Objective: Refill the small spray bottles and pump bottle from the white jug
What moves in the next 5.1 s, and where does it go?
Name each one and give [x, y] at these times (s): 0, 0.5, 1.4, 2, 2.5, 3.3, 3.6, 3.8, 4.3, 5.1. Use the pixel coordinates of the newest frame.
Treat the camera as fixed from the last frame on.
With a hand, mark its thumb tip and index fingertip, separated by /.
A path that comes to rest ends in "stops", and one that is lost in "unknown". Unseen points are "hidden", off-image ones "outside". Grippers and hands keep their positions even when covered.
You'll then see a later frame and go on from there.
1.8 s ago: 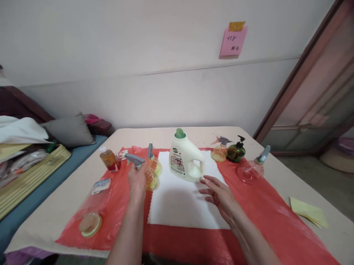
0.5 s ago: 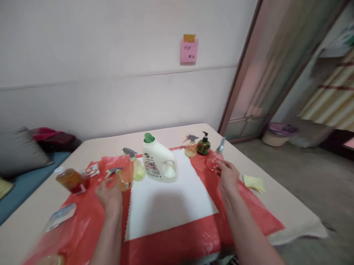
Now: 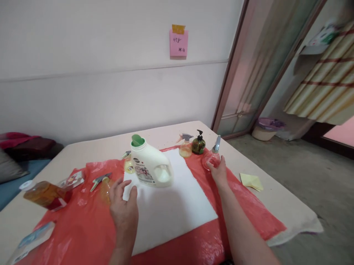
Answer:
pink spray bottle: [211, 160] [202, 157] [147, 207] [144, 207] [144, 203] [143, 203] [157, 191] [169, 171] [158, 141] [139, 125]
grey spray head with green collar: [217, 144] [213, 132] [104, 187] [95, 191] [95, 193] [95, 193] [71, 204] [60, 208] [61, 202] [53, 205]
left hand: [133, 185]/[131, 182] [150, 186]/[148, 182] unknown
right hand: [207, 160]/[219, 155] [203, 158]/[207, 149] [156, 202]/[147, 195] [157, 199]/[149, 193] [162, 190]/[152, 189] [160, 194]/[150, 194] [173, 195]/[167, 179] [180, 177]/[178, 164] [163, 139]/[165, 129] [130, 121]/[137, 111]

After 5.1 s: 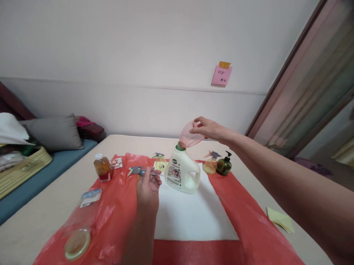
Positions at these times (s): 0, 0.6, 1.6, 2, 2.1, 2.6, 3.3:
pink spray bottle: [191, 135] [191, 135] [200, 184] [199, 185] [196, 186] [189, 191] [181, 194]
grey spray head with green collar: [139, 172] [140, 172] [146, 173] [156, 174] [159, 175] [167, 176] [158, 175]
left hand: [149, 166]/[153, 169] [152, 167]/[155, 169] [150, 169]/[159, 170] [161, 169]/[168, 172] [164, 170]/[172, 173] [175, 173]/[182, 174] [167, 172]/[173, 175]
right hand: [190, 131]/[192, 124] [191, 132]/[193, 121] [220, 183]/[213, 179] [220, 186]/[212, 180] [217, 187]/[210, 180] [211, 190]/[203, 187] [199, 196]/[194, 186]

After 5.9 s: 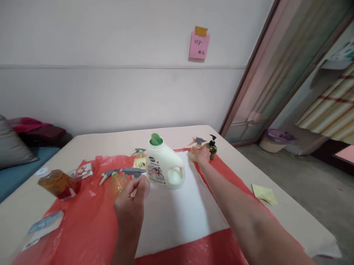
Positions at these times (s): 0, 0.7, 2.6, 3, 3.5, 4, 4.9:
yellow spray bottle: [195, 154] [195, 215] [161, 222] [165, 210] [182, 157] [169, 132] [158, 123]
grey spray head with pink trigger: [199, 141] [202, 169] [113, 200] [77, 212] [71, 210] [63, 210] [59, 211]
left hand: [144, 179]/[144, 182] [207, 216]/[186, 177] [136, 185]/[143, 187] [90, 189]/[114, 188] [87, 187]/[112, 186] [86, 186]/[108, 184] [84, 186]/[106, 186]
right hand: [196, 144]/[199, 144] [199, 177]/[198, 174] [177, 207]/[160, 204] [179, 207]/[169, 193] [192, 158]/[190, 149] [170, 131]/[176, 116] [151, 119]/[159, 108]

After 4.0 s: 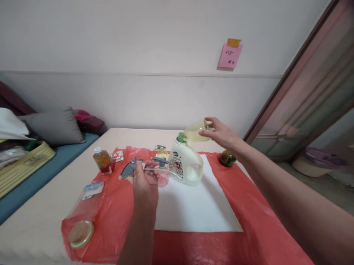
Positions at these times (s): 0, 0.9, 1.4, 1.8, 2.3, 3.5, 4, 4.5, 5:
yellow spray bottle: [197, 132] [188, 124] [198, 132] [209, 169] [201, 181] [189, 192] [187, 195] [185, 196] [187, 193]
grey spray head with pink trigger: [129, 169] [128, 170] [133, 169] [136, 172] [144, 170] [159, 172] [162, 167] stops
left hand: [139, 160]/[150, 163] [137, 159]/[148, 163] [144, 159]/[153, 164] [143, 161]/[155, 164] [152, 161]/[163, 166] [174, 168]/[178, 173] stops
right hand: [199, 131]/[203, 119] [185, 119]/[191, 111] [198, 130]/[205, 122] [222, 169]/[213, 168] [215, 180]/[206, 175] [203, 186]/[186, 190] [188, 212]/[191, 189] [198, 190]/[184, 191] [187, 211]/[193, 184]

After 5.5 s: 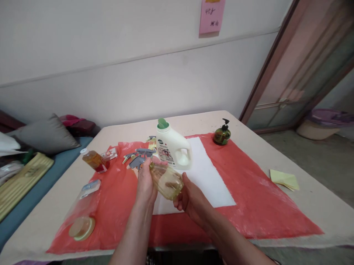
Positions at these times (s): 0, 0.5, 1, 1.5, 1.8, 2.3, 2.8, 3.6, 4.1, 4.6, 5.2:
grey spray head with pink trigger: [137, 163] [139, 161] [126, 163] [136, 160] [138, 161] [143, 159] [137, 164] [148, 155] [143, 155] [140, 155] [143, 154]
left hand: [150, 157]/[157, 162] [153, 157]/[160, 161] [139, 154]/[149, 156] [150, 154]/[159, 156] [151, 155]/[162, 157] [153, 157]/[164, 159] [149, 157]/[157, 163] [153, 156]/[159, 160] [147, 158]/[153, 157] [143, 155]/[146, 156] [148, 156]/[151, 157]
right hand: [178, 174]/[171, 175] [180, 173]/[167, 186] [170, 196]/[176, 169] [171, 196]/[177, 168] [171, 195]/[177, 168] [174, 185]/[172, 178] [169, 195]/[176, 170] [178, 177]/[171, 182] [168, 194]/[176, 170] [171, 196]/[176, 169] [172, 193]/[179, 167]

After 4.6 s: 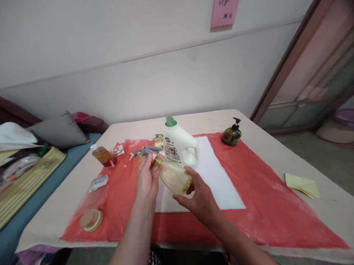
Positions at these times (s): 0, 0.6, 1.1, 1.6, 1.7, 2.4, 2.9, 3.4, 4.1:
yellow spray bottle: [175, 177] [178, 174] [179, 178] [176, 177] [179, 175] [177, 184] [144, 175] [144, 179] [144, 179]
grey spray head with pink trigger: [148, 152] [150, 151] [155, 149] [153, 150] [155, 150] [155, 152] [135, 159] [131, 167] [131, 167]
left hand: [150, 153]/[154, 154] [156, 154]/[158, 154] [159, 155]/[163, 155] [157, 154]/[163, 154] [158, 154]/[164, 154] [163, 157]/[167, 157] [142, 163]/[139, 161] unknown
right hand: [177, 194]/[184, 168] [179, 192]/[186, 166] [188, 181]/[182, 172] [183, 182]/[185, 170] [191, 173]/[184, 175] [187, 174]/[174, 186] [199, 164]/[196, 170] [212, 160]/[211, 163] [223, 139]/[243, 133]

